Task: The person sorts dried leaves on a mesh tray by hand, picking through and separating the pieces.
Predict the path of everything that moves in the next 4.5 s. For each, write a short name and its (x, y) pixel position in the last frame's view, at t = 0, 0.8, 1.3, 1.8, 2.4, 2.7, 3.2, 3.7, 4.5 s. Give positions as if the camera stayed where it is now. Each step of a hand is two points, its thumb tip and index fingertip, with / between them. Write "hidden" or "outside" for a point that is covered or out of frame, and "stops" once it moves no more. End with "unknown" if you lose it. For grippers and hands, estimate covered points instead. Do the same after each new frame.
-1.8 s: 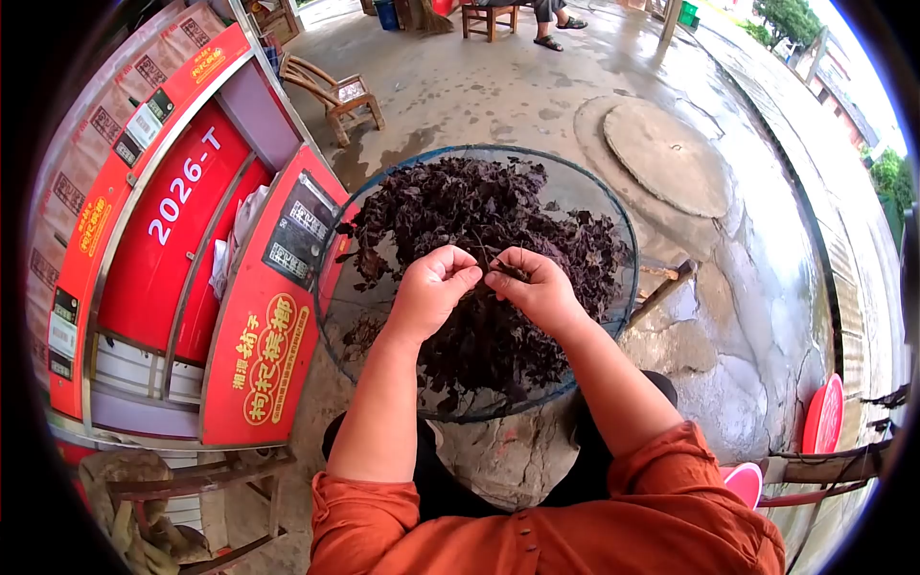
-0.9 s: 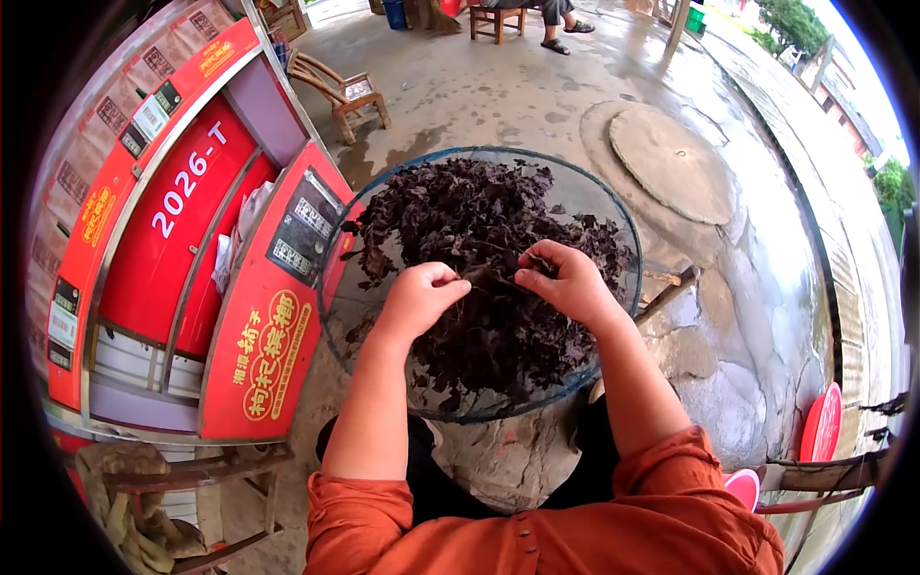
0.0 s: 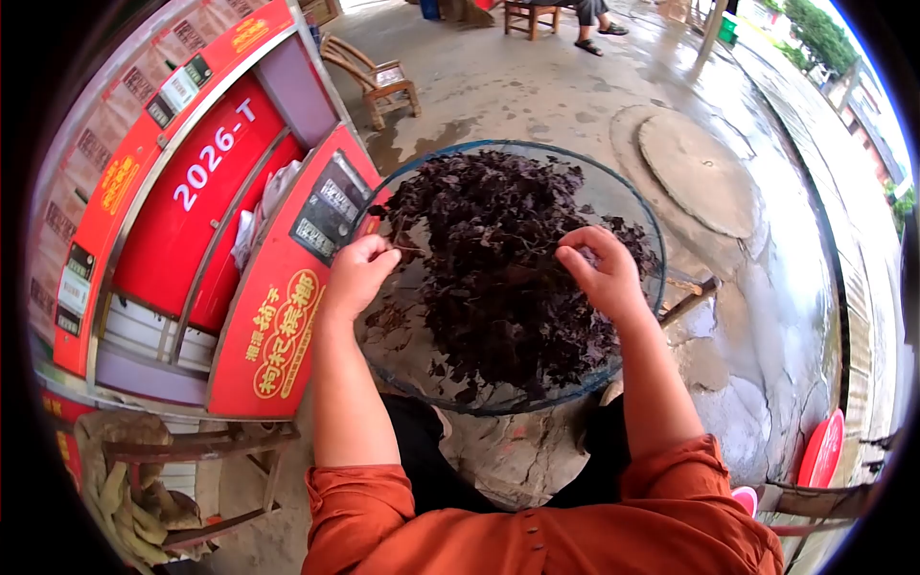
dried purple leaf sprig: hidden hidden (543, 230) (506, 234) (508, 242) (511, 243) (516, 246) (569, 218) (599, 207)
left hand: (396, 256)/(390, 265) (441, 270)/(441, 263) (464, 267)/(463, 263) (498, 236)/(502, 225) (478, 243)/(485, 237) (480, 240)/(483, 226) (492, 238)/(500, 235) (486, 239)/(490, 246) (489, 269)/(487, 276)
right hand: (563, 251)/(569, 246) (543, 227)/(548, 219) (541, 227)/(543, 219) (519, 236)/(522, 234) (538, 236)/(539, 225) (538, 240)/(533, 235) (534, 243)/(534, 239) (575, 217)/(573, 220) (598, 209)/(597, 216)

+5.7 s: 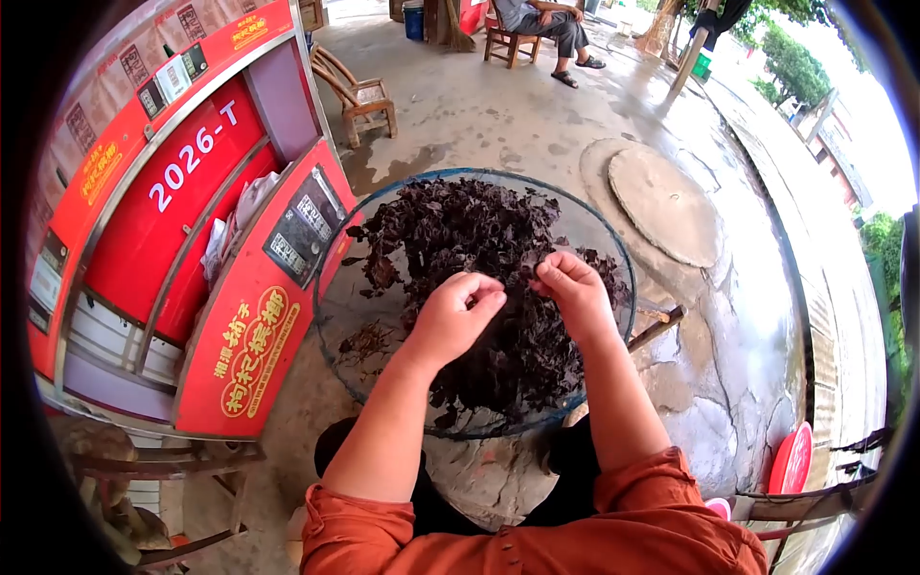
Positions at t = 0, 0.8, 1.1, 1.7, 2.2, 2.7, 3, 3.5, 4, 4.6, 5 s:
dried purple leaf sprig: (526, 270) (514, 294) (510, 294) (513, 298) hidden hidden hidden hidden hidden hidden hidden
dried purple leaf sprig: hidden hidden hidden hidden (583, 259) (576, 241) (522, 273) (494, 279) (515, 285) hidden hidden
left hand: (501, 298)/(498, 290) (514, 300)/(516, 301) (512, 298)/(512, 302) (510, 299)/(511, 305) (491, 284)/(499, 275) (484, 281)/(492, 275) (515, 283)/(517, 279) (494, 278)/(495, 280) (514, 290)/(511, 278) (484, 290)/(487, 279) (471, 282)/(471, 275)
right hand: (542, 264)/(540, 269) (522, 296)/(525, 290) (543, 280)/(551, 283) (543, 296)/(548, 284) (586, 257)/(584, 255) (581, 244)/(582, 240) (531, 278)/(530, 268) (554, 269)/(553, 253) (523, 293)/(525, 293) (536, 250)/(536, 246) (519, 236)/(522, 230)

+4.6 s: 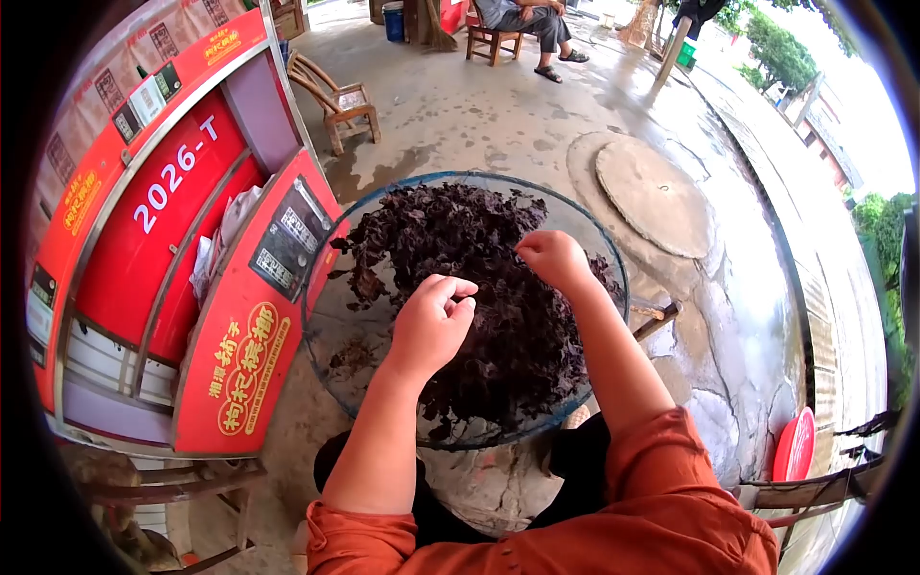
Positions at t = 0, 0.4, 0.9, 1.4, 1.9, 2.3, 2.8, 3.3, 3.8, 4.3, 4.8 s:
dried purple leaf sprig: hidden (503, 244) (507, 288) (557, 267) (556, 265) (506, 290) (512, 287) (504, 288) (527, 283) (528, 286) (507, 301)
left hand: (469, 303)/(471, 291) (454, 296)/(455, 288) (505, 298)/(502, 295) (486, 289)/(489, 301) (498, 300)/(502, 288) (495, 287)/(495, 298) (497, 286)/(503, 277) (496, 292)/(496, 294) (470, 280)/(469, 271) (498, 298)/(497, 301) (496, 289)/(501, 294)
right hand: (522, 256)/(522, 251) (504, 242)/(507, 235) (520, 289)/(521, 287) (559, 263)/(559, 265) (560, 262)/(562, 263) (521, 288)/(523, 289) (524, 289)/(522, 289) (515, 291)/(517, 294) (530, 283)/(534, 285) (537, 276)/(538, 284) (519, 310)/(519, 301)

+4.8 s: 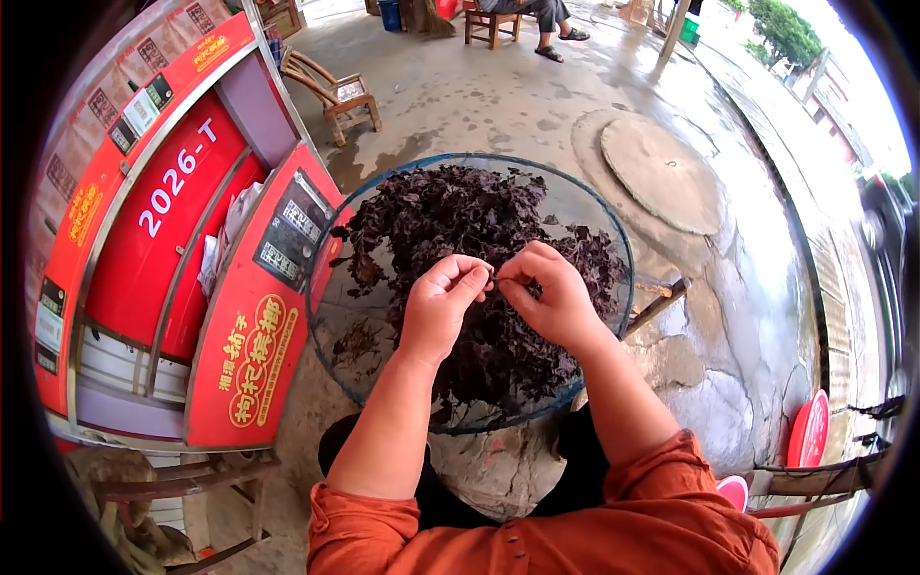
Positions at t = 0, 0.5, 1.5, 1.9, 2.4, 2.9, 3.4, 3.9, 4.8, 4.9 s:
dried purple leaf sprig: hidden hidden (531, 183) (509, 218) (475, 266) (499, 263) (538, 244) (488, 270) (501, 277) (503, 279)
left hand: (483, 267)/(489, 272) (450, 267)/(457, 262) (462, 270)/(460, 269) (477, 273)/(413, 207) (470, 270)/(467, 266) (479, 274)/(479, 265) (447, 265)/(448, 257) (469, 274)/(464, 268) (481, 275)/(476, 269) (481, 277)/(477, 270)
right hand: (507, 288)/(507, 279) (575, 247)/(577, 247) (559, 187)/(559, 183) (532, 222)/(530, 218) (501, 271)/(507, 279) (506, 275)/(509, 276) (539, 250)/(535, 246) (499, 278)/(490, 275) (495, 292)/(495, 290) (494, 293)/(496, 294)

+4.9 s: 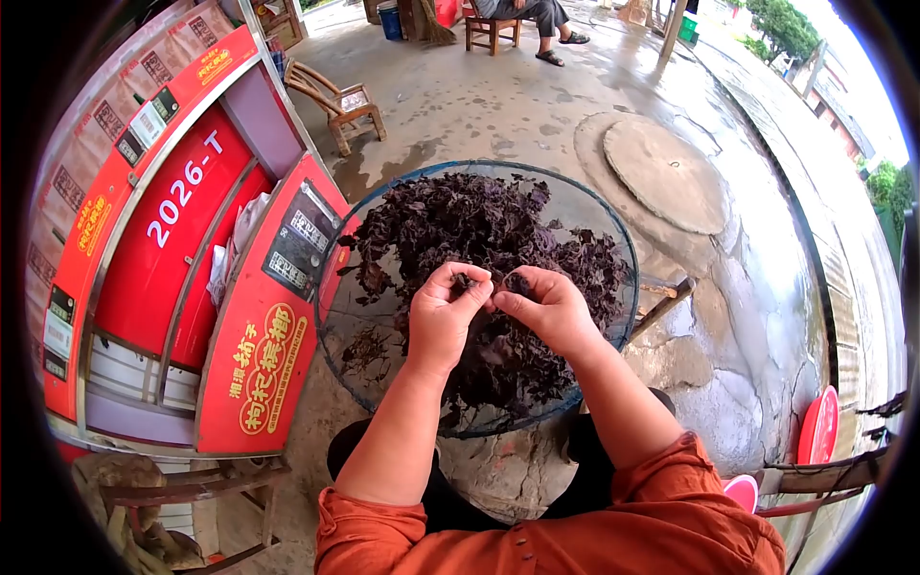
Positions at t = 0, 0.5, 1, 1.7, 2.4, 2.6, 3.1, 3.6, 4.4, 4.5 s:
dried purple leaf sprig: (507, 283) (512, 282) (535, 272) (533, 282) (524, 283) (524, 285) (523, 287) (519, 290) (531, 272) (520, 285)
left hand: (486, 281)/(482, 275) (488, 280)/(482, 275) (457, 279)/(460, 259) (460, 268)/(460, 264) (489, 282)/(493, 279) (487, 281)/(492, 281) (501, 293)/(497, 289) (500, 289)/(495, 287) (439, 306)/(435, 293) (495, 319)/(494, 301)
right hand: (498, 297)/(501, 297) (500, 289)/(494, 289) (516, 282)/(514, 284) (517, 295)/(520, 295) (511, 290)/(511, 280) (511, 290)/(513, 283) (506, 294)/(512, 296) (511, 297)/(519, 293) (512, 269)/(512, 266) (504, 275)/(506, 272)

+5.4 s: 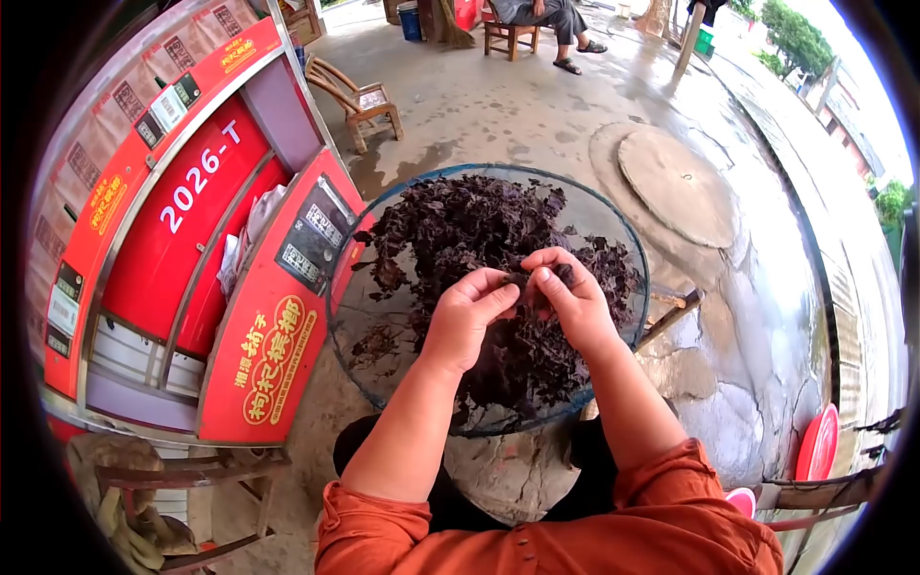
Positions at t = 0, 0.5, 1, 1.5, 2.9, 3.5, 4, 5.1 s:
dried purple leaf sprig: (535, 279) (578, 260) (552, 282) (526, 279) (534, 280) (513, 298) hidden hidden
dried purple leaf sprig: hidden hidden hidden hidden hidden hidden (590, 262) (484, 277)
left hand: (512, 285)/(514, 280) (464, 266)/(464, 256) (502, 281)/(497, 281) (517, 283)/(519, 275) (519, 291)/(520, 282) (509, 294)/(502, 298) (455, 297)/(448, 301) (474, 260)/(487, 242)
right hand: (538, 272)/(531, 266) (568, 259)/(570, 256) (536, 282)/(546, 280) (537, 289)/(544, 283) (546, 279)/(544, 272) (517, 311)/(526, 303) (593, 261)/(591, 254) (516, 327)/(510, 304)

